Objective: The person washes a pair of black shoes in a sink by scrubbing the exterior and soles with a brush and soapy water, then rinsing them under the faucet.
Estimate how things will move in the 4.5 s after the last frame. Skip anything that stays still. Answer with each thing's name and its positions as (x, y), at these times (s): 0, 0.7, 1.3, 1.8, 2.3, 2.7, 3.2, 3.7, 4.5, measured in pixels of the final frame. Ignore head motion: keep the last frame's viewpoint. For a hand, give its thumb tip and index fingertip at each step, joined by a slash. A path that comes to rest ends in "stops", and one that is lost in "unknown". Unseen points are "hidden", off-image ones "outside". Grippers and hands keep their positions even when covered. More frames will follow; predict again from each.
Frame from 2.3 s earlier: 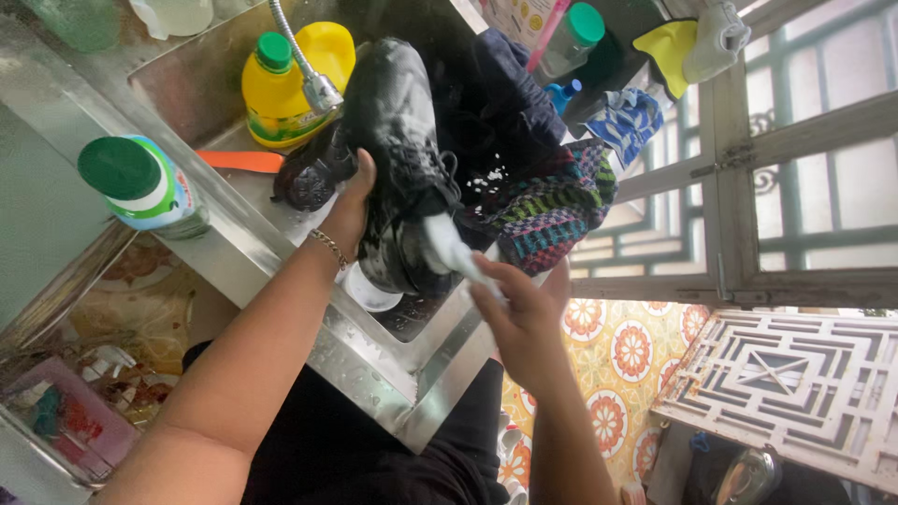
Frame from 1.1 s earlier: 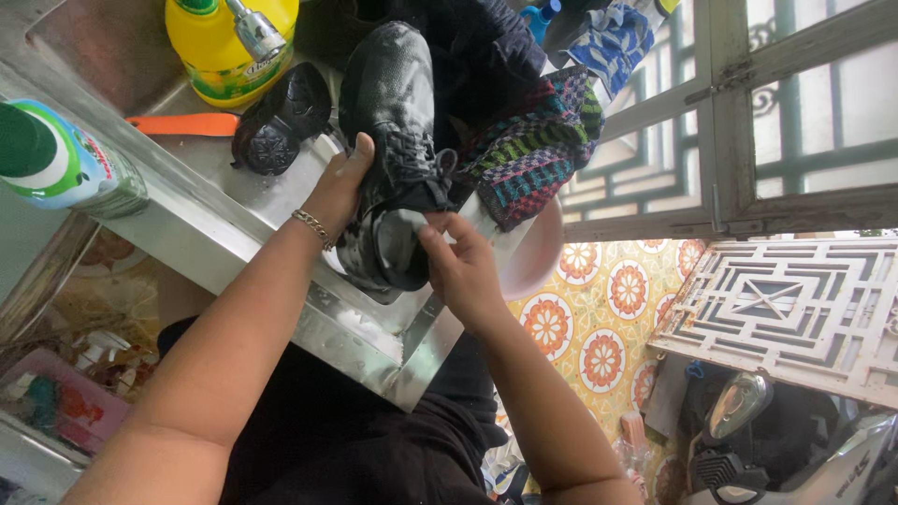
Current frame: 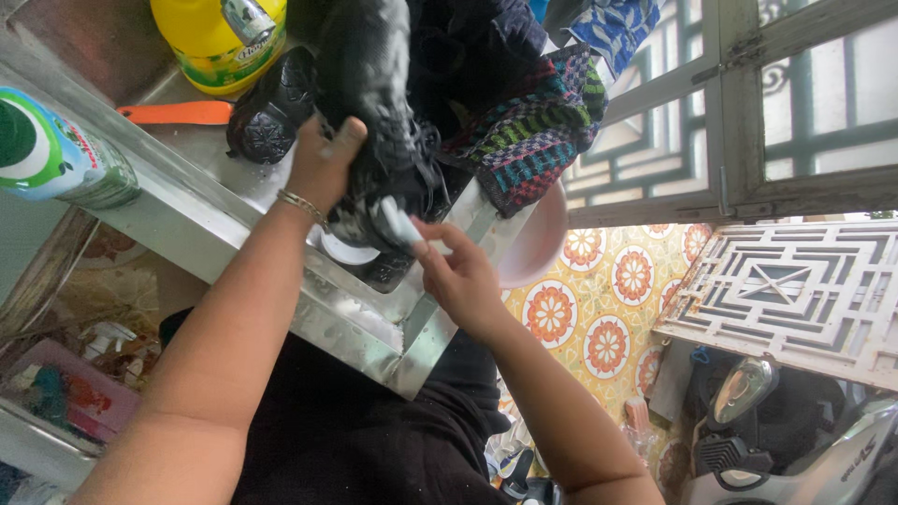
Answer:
black lace-up sneaker: (372, 126) (413, 165) (418, 176) (419, 173) (415, 182) (415, 181) (427, 176) (323, 115) (330, 127)
white scrub brush: (403, 229) (448, 229) (453, 252) (403, 280) (436, 244) (439, 242) (418, 297) (442, 189) (387, 210)
left hand: (362, 121)/(362, 106) (412, 163)/(404, 162) (418, 173)/(413, 162) (417, 184)/(411, 168) (418, 174)/(399, 167) (417, 172)/(407, 174) (428, 180)/(418, 159) (227, 75)/(290, 46) (268, 77)/(340, 94)
right hand: (421, 250)/(413, 232) (462, 242)/(462, 217) (467, 275)/(467, 248) (431, 288)/(415, 284) (455, 252)/(461, 241) (454, 251)/(459, 233) (433, 310)/(434, 307) (452, 227)/(457, 194) (387, 167)/(376, 156)

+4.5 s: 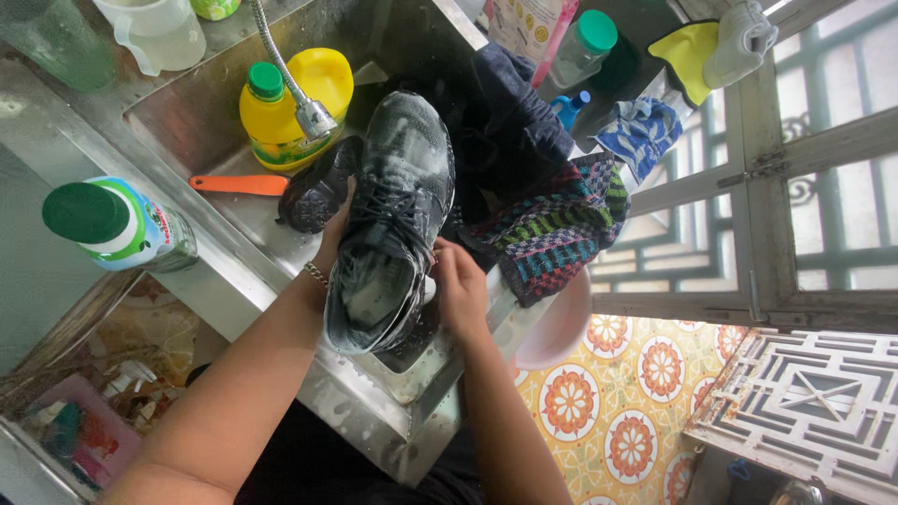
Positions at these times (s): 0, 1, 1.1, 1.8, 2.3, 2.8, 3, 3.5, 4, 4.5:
black lace-up sneaker: (393, 217) (397, 235) (394, 234) (369, 253) (371, 255) (371, 248) stops
white scrub brush: (428, 288) hidden hidden (405, 283) stops
left hand: (350, 176)/(405, 191) outside outside/(341, 6) (362, 185)/(346, 173) (353, 151)/(330, 171) (348, 170)/(345, 169) (363, 190)/(345, 156) (355, 155)/(334, 153) (367, 161)/(339, 157) (372, 174)/(355, 160)
right hand: (437, 255)/(427, 242) (419, 190)/(407, 193) (415, 190)/(404, 194) (381, 205)/(365, 218) (375, 204)/(361, 219) (367, 194)/(366, 220) (367, 197)/(368, 215) (375, 205)/(377, 200) (375, 199)/(372, 211) (379, 195)/(374, 204)

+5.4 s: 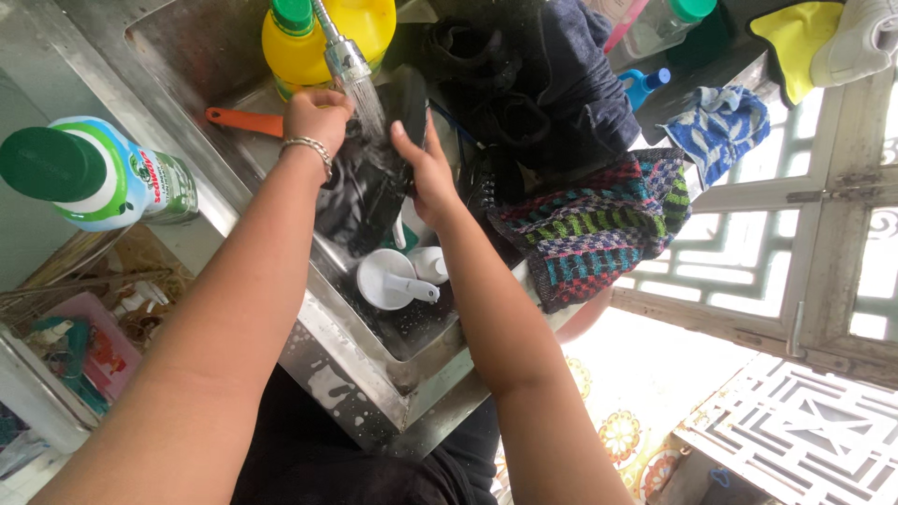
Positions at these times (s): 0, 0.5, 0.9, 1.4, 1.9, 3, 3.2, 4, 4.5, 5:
black lace-up sneaker: (376, 166) (406, 119) (394, 144) (358, 186) (352, 193) (447, 101) (430, 120) (413, 127) (397, 145) (396, 146)
left hand: (354, 99)/(344, 98) (364, 94)/(360, 110) (362, 109)/(350, 131) (354, 106)/(345, 105) (343, 109)/(323, 114) (364, 106)/(387, 116) (380, 112)/(398, 127) (406, 143)/(395, 147) (410, 160)/(366, 155) (414, 158)/(359, 156)
right hand: (397, 127)/(413, 101) (409, 109)/(464, 95) (414, 117)/(407, 125) (369, 156)/(377, 152) (376, 136)/(371, 154) (492, 101)/(484, 95) (485, 108)/(468, 100) (429, 135)/(427, 124) (412, 128)/(399, 144) (425, 125)/(401, 144)

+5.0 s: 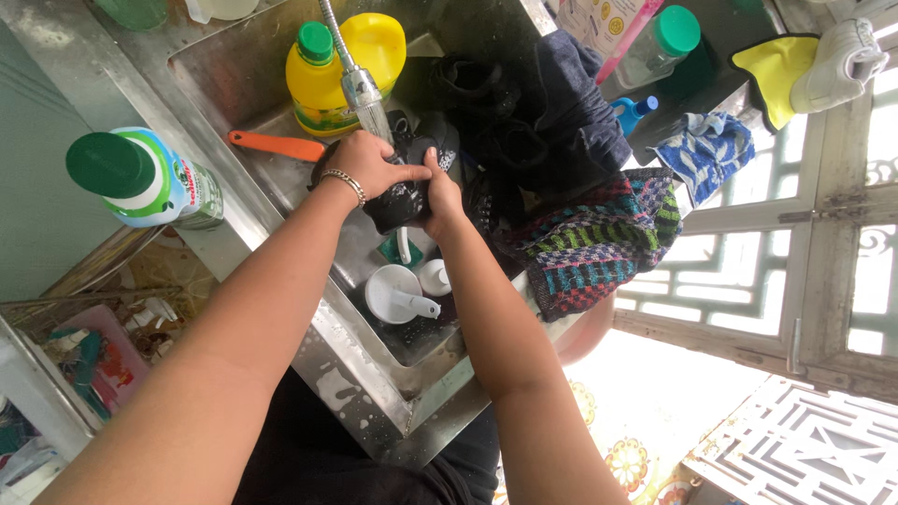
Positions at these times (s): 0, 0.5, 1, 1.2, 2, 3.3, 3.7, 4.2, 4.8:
black lace-up sneaker: (407, 168) (417, 168) (416, 172) (416, 169) (416, 171) (421, 159) (465, 89) (457, 89) (407, 171)
left hand: (424, 178)/(372, 177) (423, 163)/(399, 159) (425, 164)/(384, 170) (422, 146)/(394, 163) (425, 144)/(392, 161) (423, 143)/(384, 170) (429, 145)/(419, 153) (393, 122)/(400, 118) (383, 154)/(382, 144)
right hand: (434, 149)/(411, 167) (444, 150)/(420, 164) (442, 152)/(418, 163) (442, 152)/(420, 167) (442, 152)/(419, 166) (431, 149)/(425, 156) (440, 139)/(500, 107) (440, 152)/(499, 107) (427, 162)/(412, 173)

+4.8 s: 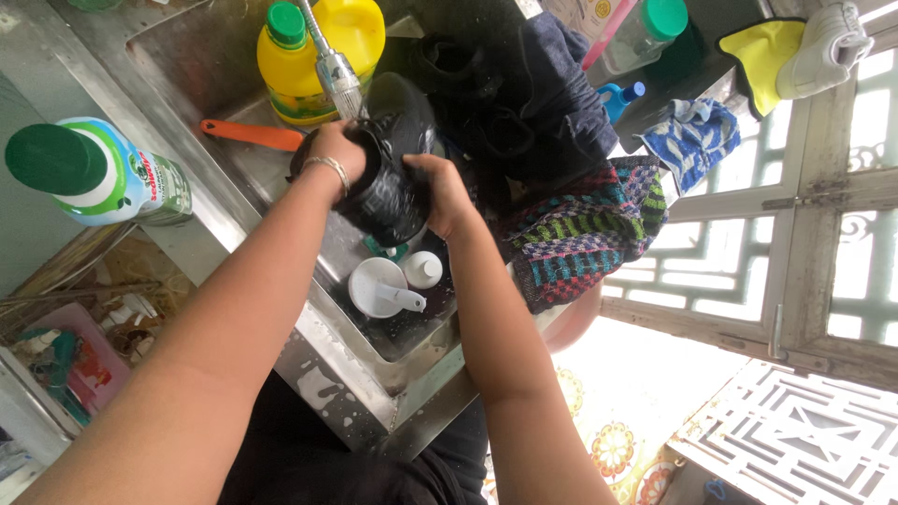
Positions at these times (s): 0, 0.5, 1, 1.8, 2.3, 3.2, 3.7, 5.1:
black lace-up sneaker: (390, 157) (380, 200) (380, 213) (370, 192) (373, 177) (377, 149) (391, 124) (457, 93)
left hand: (364, 139)/(362, 128) (331, 155)/(342, 152) (374, 132)/(345, 127) (370, 131)/(342, 112) (376, 122)/(350, 121) (369, 136)/(368, 137) (365, 124)/(369, 133) (386, 149)/(368, 154)
right hand: (410, 147)/(395, 159) (385, 192)/(388, 190) (384, 194)/(372, 203) (366, 184)/(379, 175) (375, 176)/(378, 166) (378, 159)/(390, 145) (384, 135)/(410, 126) (438, 118)/(485, 111)

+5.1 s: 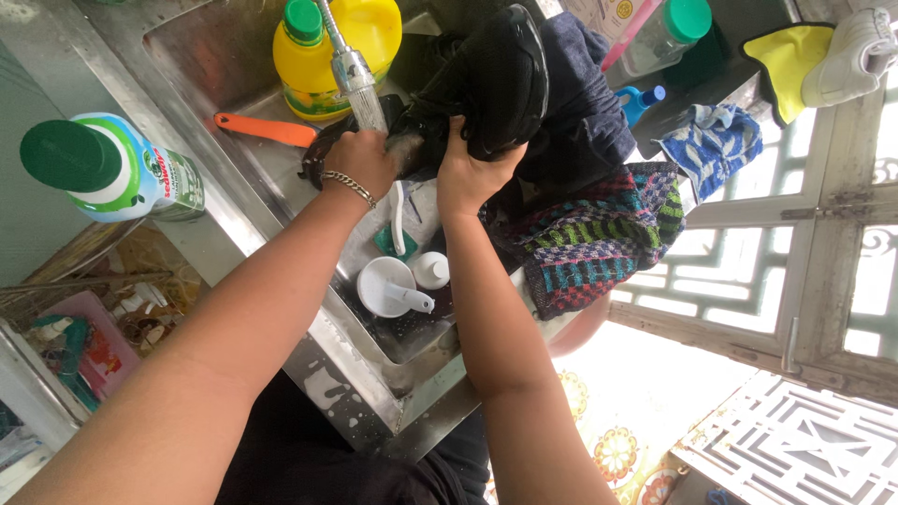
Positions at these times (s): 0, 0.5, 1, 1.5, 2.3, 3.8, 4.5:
black lace-up sneaker: (477, 91) (478, 89) (393, 191) (465, 294) (545, 374) (554, 330) (554, 330)
black lace-up sneaker: (326, 149) (326, 149) (326, 149) (326, 149) (326, 149) (405, 179) (435, 169)
left hand: (403, 145)/(385, 150) (410, 154)/(411, 159) (412, 134)/(418, 124) (431, 193)/(439, 162) (356, 345)/(362, 328) (416, 214)/(361, 167) unknown
right hand: (458, 117)/(505, 110) (465, 122)/(504, 109) (399, 206)/(425, 184) (465, 415)/(500, 314) (569, 384)/(561, 376) (434, 215)/(449, 199) (493, 180)/(468, 149)

